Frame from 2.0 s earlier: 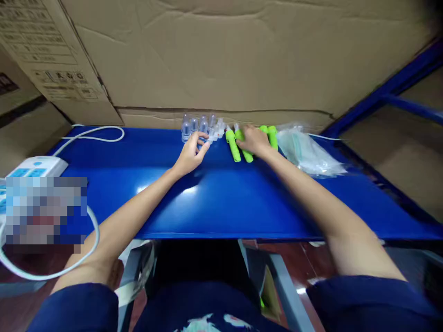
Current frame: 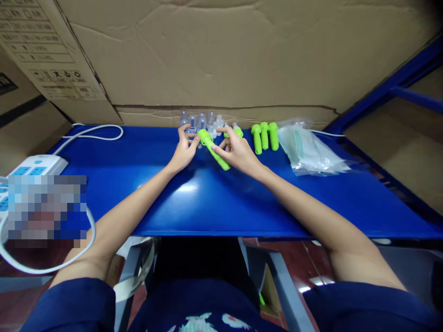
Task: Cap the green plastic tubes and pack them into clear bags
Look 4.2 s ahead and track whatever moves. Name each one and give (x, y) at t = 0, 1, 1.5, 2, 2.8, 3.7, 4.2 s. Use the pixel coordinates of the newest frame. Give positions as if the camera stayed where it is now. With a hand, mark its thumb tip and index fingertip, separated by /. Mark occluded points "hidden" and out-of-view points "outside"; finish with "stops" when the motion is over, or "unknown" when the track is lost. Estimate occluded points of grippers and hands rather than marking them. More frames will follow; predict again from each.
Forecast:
green plastic tube: (214, 150) (244, 126) (243, 126) (225, 139) (227, 141) (223, 145) (220, 148)
white translucent insert cap: hidden hidden (202, 144) (195, 132) (204, 138) (202, 145) (198, 147)
left hand: (199, 135)/(191, 126) (207, 135)/(212, 132) (201, 146)/(204, 141) (193, 130)/(188, 127) (204, 139)/(197, 135) (211, 148)/(203, 143) (215, 153)/(212, 141)
right hand: (206, 148)/(211, 134) (243, 129)/(241, 139) (241, 131)/(238, 135) (231, 145)/(227, 139) (229, 146)/(227, 140) (229, 147)/(225, 141) (225, 151)/(222, 144)

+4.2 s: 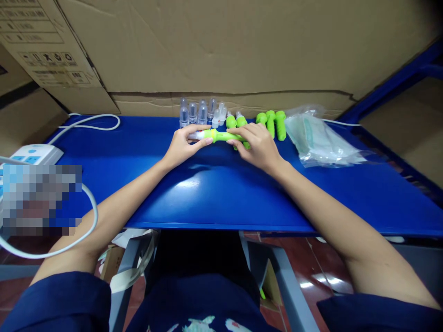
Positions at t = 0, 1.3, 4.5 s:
green plastic tube: (221, 136) (225, 139) (256, 125)
green plastic tube: (261, 120) (261, 120) (290, 99)
white translucent insert cap: (197, 136) (206, 139) (250, 114)
left hand: (216, 141)/(213, 129) (224, 150)/(217, 119) (212, 121)/(220, 112)
right hand: (227, 140)/(224, 133) (225, 147)/(204, 136) (281, 101)/(284, 82)

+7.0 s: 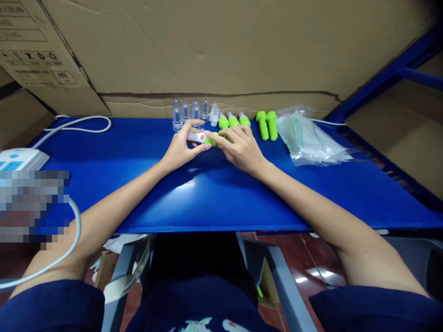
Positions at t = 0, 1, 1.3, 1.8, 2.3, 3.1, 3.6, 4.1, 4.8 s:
green plastic tube: (213, 140) (217, 133) (211, 138) hidden (249, 135) (260, 123) stops
green plastic tube: (263, 125) (263, 125) (263, 125) (263, 125) (263, 125) (261, 119) (270, 139) (281, 156) (276, 155)
white translucent insert cap: (197, 137) (208, 125) (201, 131) (234, 100) (253, 115) stops
left hand: (214, 147)/(205, 125) (214, 143)/(202, 111) (212, 138)/(207, 130) (207, 135)/(205, 119) (203, 133)/(204, 122) (200, 136)/(202, 129) (204, 147)/(207, 141) (213, 128)/(219, 116) (211, 121)/(218, 115)
right hand: (217, 144)/(203, 130) (227, 137)/(209, 126) (222, 143)/(202, 132) (244, 124)/(235, 103) (252, 127)/(255, 118) (265, 119)/(262, 117) (266, 144)/(267, 132) (273, 162)/(278, 162) (260, 164)/(272, 162)

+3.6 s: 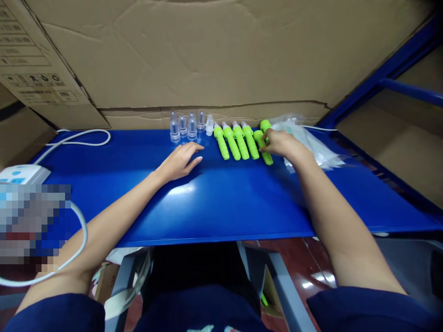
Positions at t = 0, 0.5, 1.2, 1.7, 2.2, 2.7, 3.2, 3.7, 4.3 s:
green plastic tube: (264, 148) (281, 165) (276, 164) (277, 154) (220, 148) (214, 156) (215, 155) (214, 156) (210, 155)
white translucent insert cap: (209, 127) hidden hidden (194, 137) (185, 131) (189, 135) (192, 137) (193, 144) (186, 141)
left hand: (200, 158)/(203, 151) (209, 138)/(214, 126) (207, 131)/(214, 125) (188, 130)/(185, 134) (177, 126)/(176, 134) (181, 128)/(181, 135) (186, 134)/(182, 136) (190, 142)/(189, 141) (195, 148)/(189, 140)
right hand: (261, 151)/(262, 140) (268, 170)/(273, 170) (256, 172)/(267, 169) (266, 154)/(275, 163) (224, 148)/(223, 141) (220, 154)/(219, 146) (222, 152)/(221, 144) (224, 151)/(222, 143) (226, 145)/(219, 145)

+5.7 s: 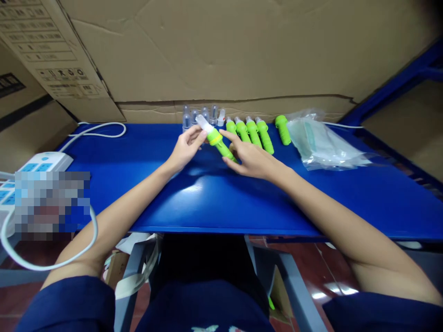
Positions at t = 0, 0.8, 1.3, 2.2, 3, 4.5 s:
green plastic tube: (222, 148) (212, 153) (226, 149) (271, 136) (278, 128) (278, 128)
green plastic tube: (283, 130) (283, 130) (283, 130) (283, 130) (283, 120) (288, 125)
white translucent insert cap: (204, 124) (207, 126) (214, 129) (269, 122) (270, 118) (270, 118)
left hand: (211, 131)/(210, 130) (218, 144)/(217, 128) (224, 149)/(224, 139) (218, 153)/(222, 150) (211, 146)/(217, 145) (225, 113)/(227, 116)
right hand: (225, 157)/(216, 132) (222, 161)/(214, 138) (225, 153)/(215, 130) (271, 133)/(272, 124) (286, 125)/(282, 121) (283, 136)/(287, 137)

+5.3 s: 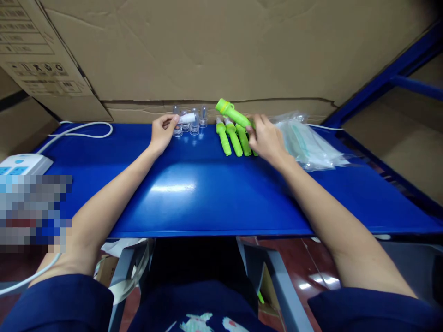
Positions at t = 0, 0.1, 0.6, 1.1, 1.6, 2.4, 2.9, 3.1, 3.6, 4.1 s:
green plastic tube: (233, 114) (224, 121) (214, 130) (215, 132) (212, 137) (211, 140) (206, 143) (204, 145) (183, 140) (190, 154)
white translucent insert cap: (186, 118) (185, 119) (192, 120) (194, 124) (193, 131) (190, 128) (185, 121) (186, 120) (185, 114) (199, 120)
left hand: (182, 113)/(180, 119) (180, 113)/(178, 121) (185, 118)/(186, 122) (186, 122)/(188, 124) (194, 127)/(192, 129) (193, 127)/(191, 122) (194, 125)/(190, 114) (200, 135)/(192, 111) (195, 119)/(189, 99) (208, 138)/(200, 107)
right hand: (248, 129)/(244, 119) (243, 132)/(237, 123) (237, 136)/(230, 125) (239, 136)/(231, 124) (237, 137)/(230, 127) (231, 146)/(223, 133) (221, 151)/(216, 137) (219, 152)/(214, 140) (204, 154)/(207, 140) (199, 166)/(208, 132)

